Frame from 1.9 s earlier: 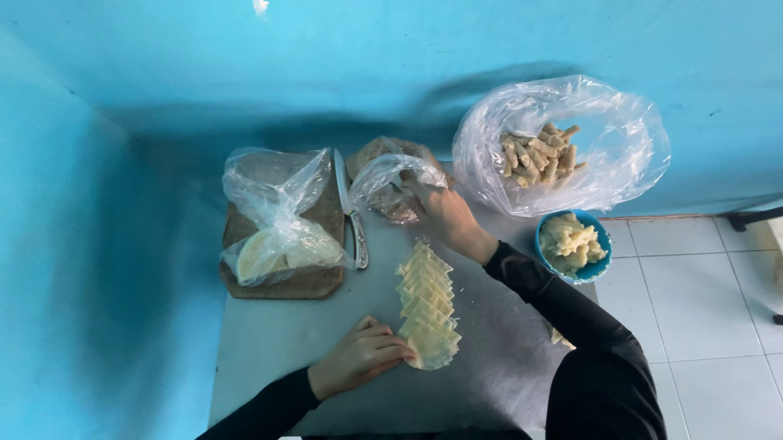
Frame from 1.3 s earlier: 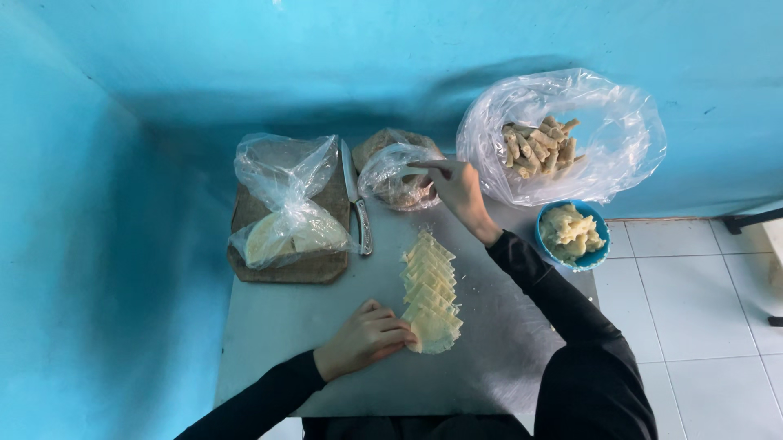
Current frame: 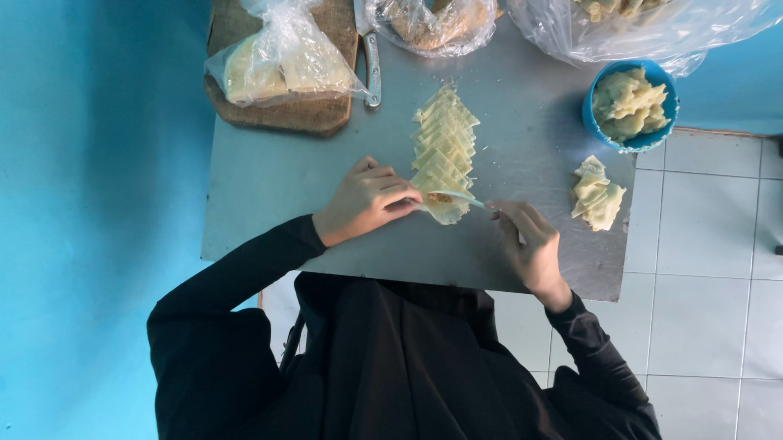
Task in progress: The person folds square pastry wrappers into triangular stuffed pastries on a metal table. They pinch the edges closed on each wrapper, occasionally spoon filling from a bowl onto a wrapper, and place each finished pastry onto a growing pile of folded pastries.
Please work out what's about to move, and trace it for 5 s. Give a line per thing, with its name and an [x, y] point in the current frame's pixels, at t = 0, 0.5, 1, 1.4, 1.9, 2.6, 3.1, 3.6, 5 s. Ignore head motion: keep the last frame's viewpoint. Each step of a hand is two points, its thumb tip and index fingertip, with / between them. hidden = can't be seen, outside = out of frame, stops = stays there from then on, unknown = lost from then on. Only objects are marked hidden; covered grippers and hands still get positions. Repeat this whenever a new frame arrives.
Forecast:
pale plastic spoon: [460, 198] [455, 212] [465, 207] [500, 159] outside outside [475, 25] [475, 180] [460, 209]
thin yellow pastry wrapper: [444, 205] [445, 209] [450, 208] [449, 201] [437, 183] [437, 161] [441, 184] [450, 200] [445, 201]
left hand: [415, 209]/[415, 199] [418, 210]/[418, 200] [422, 209]/[422, 201] [418, 205]/[423, 197] [403, 197]/[411, 186] [401, 178]/[411, 167] [405, 202]/[412, 187] [418, 205]/[422, 199] [414, 208]/[420, 197]
right hand: [506, 216]/[494, 204] [501, 241]/[485, 227] [513, 234]/[498, 222] [547, 183]/[544, 174] outside outside [544, 16]/[522, 16] [523, 180]/[511, 176] [489, 259]/[474, 242]

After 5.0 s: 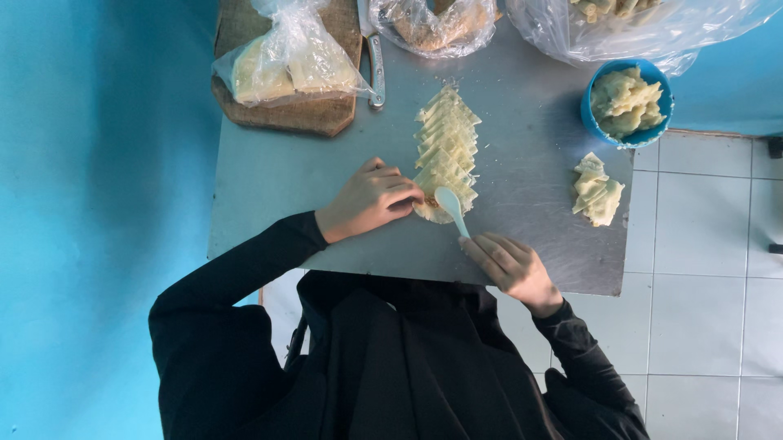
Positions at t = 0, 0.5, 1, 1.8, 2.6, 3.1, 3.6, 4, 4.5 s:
pale plastic spoon: [454, 210] [506, 39] hidden hidden hidden hidden hidden hidden hidden
thin yellow pastry wrapper: [440, 203] [447, 189] [457, 178] [467, 168] [455, 167] [457, 165] [458, 165] [460, 161] [464, 153]
left hand: [413, 210]/[418, 200] [416, 200]/[423, 190] [426, 190]/[428, 177] [445, 176]/[455, 162] [437, 185]/[443, 169] [439, 185]/[451, 167] [434, 186]/[445, 167] [452, 193]/[445, 166] [455, 166]/[455, 154]
right hand: [482, 255]/[467, 239] [538, 86]/[536, 68] [492, 33]/outside [496, 179]/[488, 159] [470, 175]/[468, 154] [477, 183]/[465, 162] [490, 189]/[465, 173] [483, 173]/[473, 158] [479, 164]/[476, 148]

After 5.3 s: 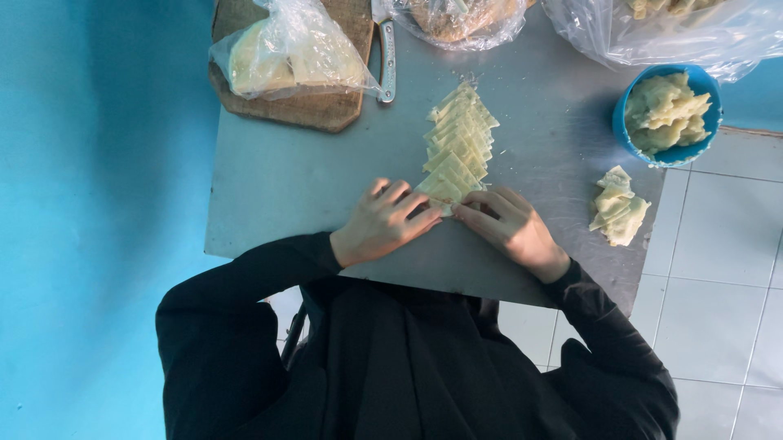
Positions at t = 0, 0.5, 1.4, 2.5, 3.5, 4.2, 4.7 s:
thin yellow pastry wrapper: [445, 205] [444, 207] [450, 212] [451, 195] [446, 192] [451, 191] [453, 182]
left hand: [433, 220]/[437, 209] [426, 219]/[434, 209] [435, 219]/[437, 210] [441, 203]/[434, 197] [434, 200]/[432, 193] [444, 200]/[438, 188] [444, 190]/[441, 181]
right hand: [468, 222]/[457, 207] [474, 224]/[458, 206] [475, 220]/[459, 206] [470, 201]/[470, 193] [461, 208]/[461, 190] [462, 199]/[463, 185] [465, 189]/[463, 176]

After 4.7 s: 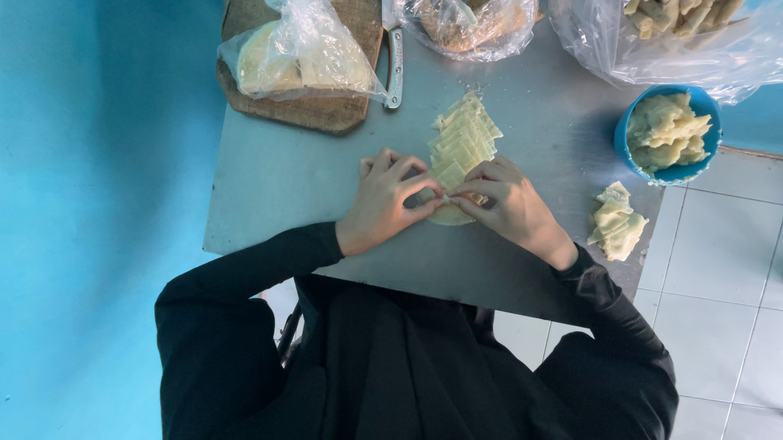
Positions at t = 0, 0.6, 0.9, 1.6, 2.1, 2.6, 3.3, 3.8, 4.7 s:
thin yellow pastry wrapper: [447, 198] [447, 189] [450, 181] [460, 168] [453, 136] [463, 104] outside hidden hidden
left hand: [437, 205]/[435, 197] [441, 195]/[436, 185] [444, 187]/[435, 178] [446, 175]/[444, 161] [418, 194]/[418, 168] [419, 165]/[420, 151] [424, 137]/[439, 111] [405, 156]/[422, 143] [389, 187]/[395, 179]
right hand: [457, 206]/[456, 193] [459, 199]/[458, 185] [460, 189]/[461, 175] [475, 184]/[463, 169] [472, 154]/[457, 130] [468, 114]/[471, 91] outside outside outside

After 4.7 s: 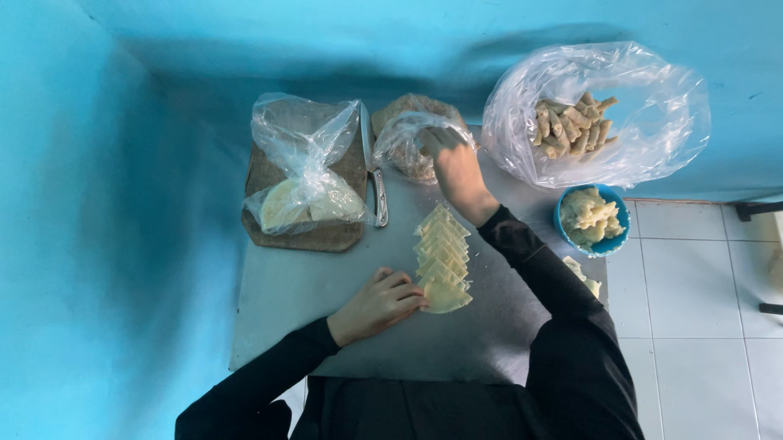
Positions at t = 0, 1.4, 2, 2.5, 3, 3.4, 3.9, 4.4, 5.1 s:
pale plastic spoon: hidden [450, 187] [462, 312] [460, 342] [461, 344] [463, 351] [474, 330] [477, 316] [452, 217]
left hand: [418, 311]/[422, 305] [419, 353]/[421, 346] [426, 364]/[422, 358] [436, 358]/[429, 354] [432, 356]/[431, 352] [428, 347]/[430, 345] [430, 339]/[431, 337] [427, 328]/[430, 323] [418, 319]/[425, 311]
right hand: [439, 161]/[431, 157] [472, 180]/[466, 177] [496, 312]/[487, 308] [499, 359]/[490, 350] [497, 366]/[489, 359] [493, 385]/[483, 370] [507, 353]/[504, 340] [513, 329]/[505, 319] [449, 184]/[446, 176]

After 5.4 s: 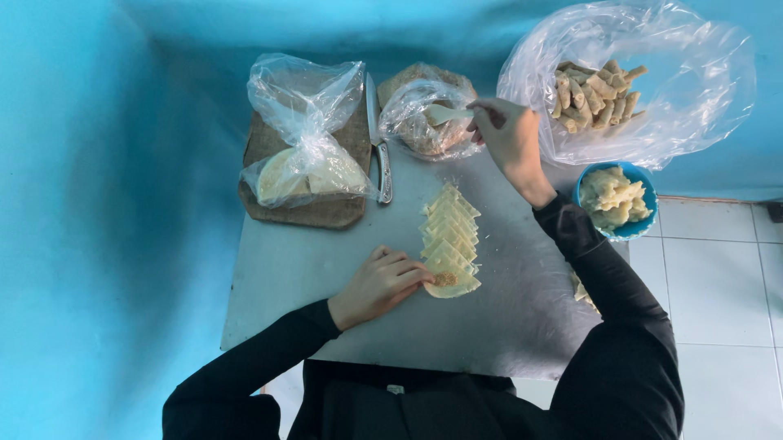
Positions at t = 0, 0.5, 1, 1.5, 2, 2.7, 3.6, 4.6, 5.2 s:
pale plastic spoon: [449, 114] [487, 197] [473, 307] [473, 319] [472, 313] [493, 202] hidden hidden hidden
thin yellow pastry wrapper: [450, 280] [454, 296] [453, 313] [455, 319] [455, 314] [458, 304] [459, 294] [460, 295] [452, 294]
left hand: [417, 290]/[428, 281] [423, 309]/[425, 301] [426, 330]/[425, 326] [425, 336]/[425, 334] [425, 326]/[425, 324] [432, 323]/[436, 314] [436, 306]/[442, 300] [435, 314]/[447, 299] [423, 309]/[439, 297]
right hand: [478, 112]/[471, 108] [536, 204]/[525, 198] [512, 318]/[506, 309] [517, 336]/[509, 328] [520, 330]/[509, 323] [540, 220]/[528, 211] [488, 314]/[484, 296] [484, 306]/[490, 296] [461, 309]/[464, 294]

